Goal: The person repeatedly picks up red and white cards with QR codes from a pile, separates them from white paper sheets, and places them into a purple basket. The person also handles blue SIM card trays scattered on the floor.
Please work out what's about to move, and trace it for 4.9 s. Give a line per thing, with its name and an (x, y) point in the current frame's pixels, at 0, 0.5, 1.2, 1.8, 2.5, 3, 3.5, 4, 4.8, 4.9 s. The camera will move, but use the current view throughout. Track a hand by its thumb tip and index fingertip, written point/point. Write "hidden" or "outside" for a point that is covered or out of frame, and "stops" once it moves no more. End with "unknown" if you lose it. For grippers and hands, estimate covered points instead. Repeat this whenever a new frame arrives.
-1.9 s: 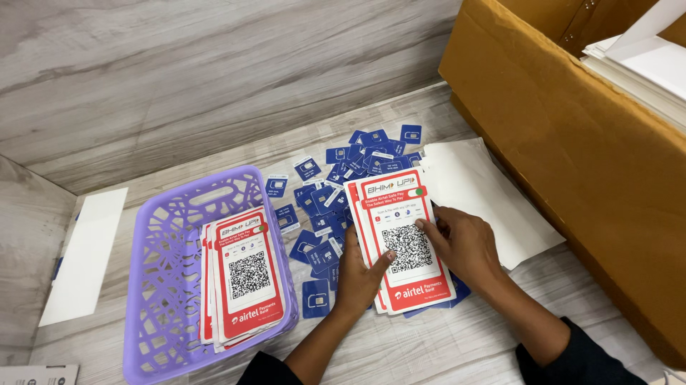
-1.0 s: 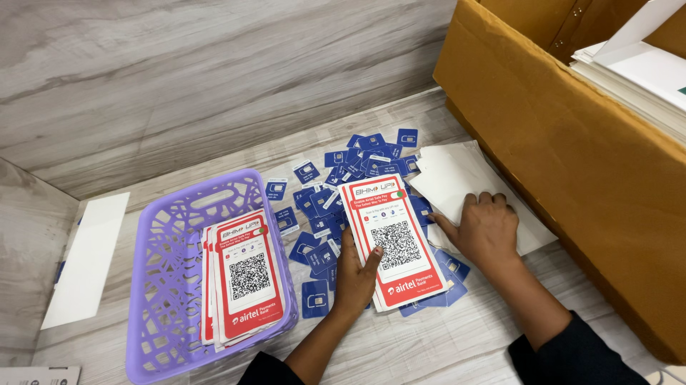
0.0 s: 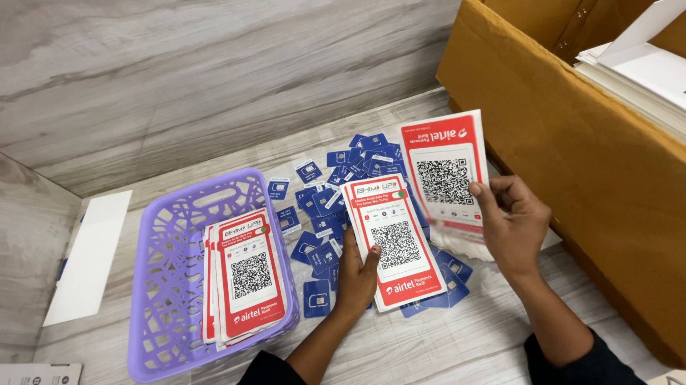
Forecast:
red and white QR card: (446, 179) (393, 236) (390, 236) (393, 237) hidden hidden hidden hidden hidden hidden
red and white QR card: hidden (484, 199) (479, 196) (439, 185) (390, 242) (391, 243) (380, 244) hidden hidden hidden
red and white QR card: hidden hidden hidden hidden (476, 194) (481, 198) (416, 200) (392, 243) stops
right hand: (478, 183)/(481, 187) (424, 217)/(435, 218) (461, 206)/(476, 210) (479, 185)/(482, 187) (453, 207)/(474, 194) (465, 219)/(469, 220) (452, 193)/(450, 199) (448, 207)/(463, 194) (443, 217)/(456, 221) (447, 216)/(458, 223)

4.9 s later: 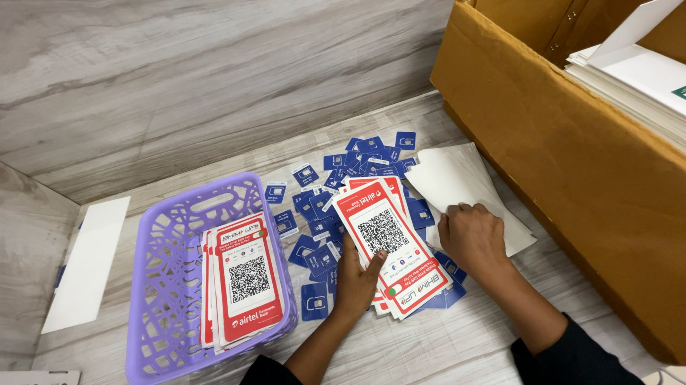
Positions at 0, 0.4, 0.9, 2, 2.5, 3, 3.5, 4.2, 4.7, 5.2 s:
stack of red and white QR cards: (389, 247) (389, 246) (388, 245) (388, 247) (389, 247) (389, 246) (392, 233) (398, 222) (292, 217) (232, 286)
red and white QR card: (467, 199) (468, 196) (430, 175) (389, 244) (389, 244) (388, 244) hidden hidden hidden hidden
red and white QR card: hidden hidden hidden (465, 197) (472, 199) (453, 166) (396, 222) hidden hidden hidden
left hand: (383, 251)/(366, 226) (383, 251)/(366, 225) (379, 248)/(364, 225) (381, 250)/(367, 228) (380, 250)/(365, 226) (380, 249)/(365, 226) (383, 243)/(372, 222) (386, 251)/(360, 222) (259, 271)/(221, 225) (191, 303)/(169, 283)
right hand: (445, 218)/(455, 225) (462, 211)/(463, 218) (465, 186)/(478, 185) (436, 212)/(462, 215) (464, 216)/(464, 219) (461, 188)/(474, 193) (403, 234)/(411, 196) (399, 240)/(409, 203) (302, 256)/(302, 205) (229, 295)/(240, 271)

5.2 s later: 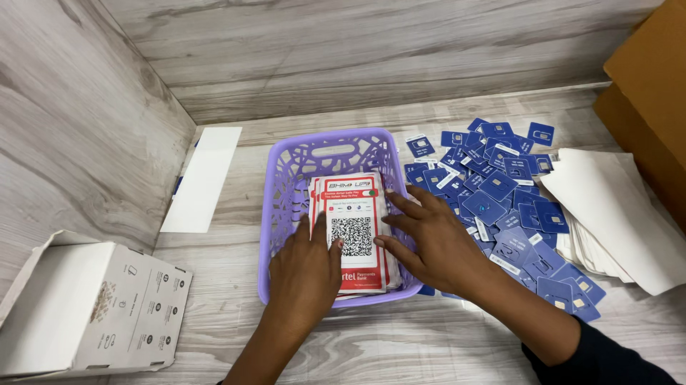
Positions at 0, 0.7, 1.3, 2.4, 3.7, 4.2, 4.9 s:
red and white QR card: (622, 217) (622, 217) (632, 213) (507, 240) hidden hidden hidden
red and white QR card: hidden hidden hidden hidden (672, 211) (645, 211) (656, 218)
left hand: (341, 239)/(320, 214) (516, 280)/(509, 247) (514, 234)/(516, 220) (511, 249)/(498, 223) stops
right hand: (381, 243)/(388, 222) (514, 241)/(517, 211) (627, 227)/(645, 238) (620, 234)/(655, 231) (612, 223)/(672, 201) (599, 239)/(638, 212) (670, 230)/(671, 236)

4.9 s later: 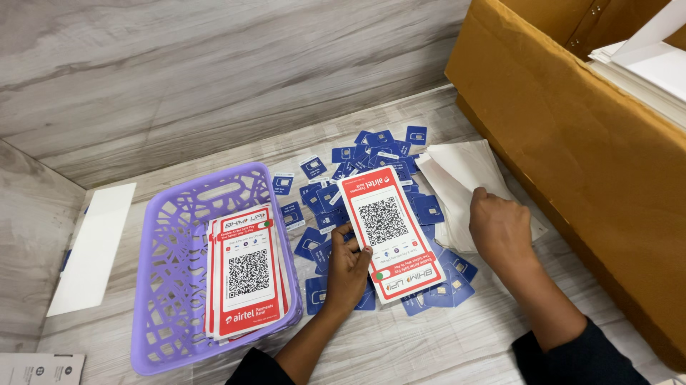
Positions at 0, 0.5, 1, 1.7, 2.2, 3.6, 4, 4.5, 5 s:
red and white QR card: (471, 195) (464, 188) (420, 217) (387, 226) (386, 227) hidden hidden hidden hidden
red and white QR card: hidden hidden hidden (468, 190) (466, 191) (386, 229) (385, 230) (384, 230) (369, 247)
red and white QR card: hidden hidden hidden hidden hidden (469, 190) (465, 192) (470, 194) (391, 221)
right hand: (480, 203)/(483, 207) (465, 198)/(482, 203) (434, 200)/(438, 223) (441, 206)/(467, 192) (465, 212)/(472, 206) (440, 211)/(464, 201) (447, 207)/(464, 215) (472, 209)/(470, 211) (419, 216)/(430, 230)

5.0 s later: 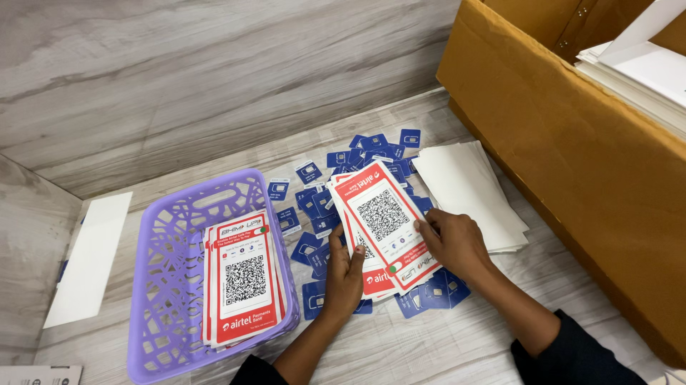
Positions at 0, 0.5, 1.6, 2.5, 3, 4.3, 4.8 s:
red and white QR card: (469, 197) (469, 197) (470, 196) (379, 230) (380, 232) (371, 238) hidden
red and white QR card: hidden hidden hidden (475, 194) (471, 200) (403, 208) (389, 230)
left hand: (364, 245)/(349, 223) (375, 254)/(350, 221) (375, 253)/(347, 221) (376, 251)/(350, 220) (375, 252)/(351, 221) (369, 248)/(351, 223) (378, 251)/(351, 222)
right hand: (416, 220)/(428, 234) (437, 207)/(456, 200) (457, 213)/(463, 221) (428, 215)/(441, 198) (455, 217)/(467, 222) (437, 201)/(431, 206) (417, 222)/(423, 226)

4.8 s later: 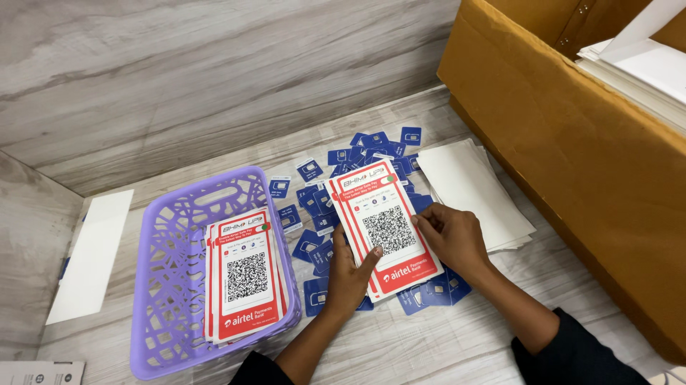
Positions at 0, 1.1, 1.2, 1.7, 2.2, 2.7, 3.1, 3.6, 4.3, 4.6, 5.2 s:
red and white QR card: (474, 194) (477, 192) (478, 193) (477, 192) (477, 188) (473, 192) (417, 181) (385, 225) stops
red and white QR card: hidden hidden hidden hidden hidden hidden hidden (475, 194) (470, 193) (473, 193) (446, 170)
right hand: (415, 219)/(421, 223) (467, 217)/(470, 218) (467, 219)/(468, 222) (466, 217)/(465, 219) (446, 205)/(471, 201) (465, 211)/(463, 211) (451, 189)/(451, 197) (422, 212)/(431, 206) (452, 205)/(461, 198) (464, 209)/(461, 208) (476, 174)/(481, 184)

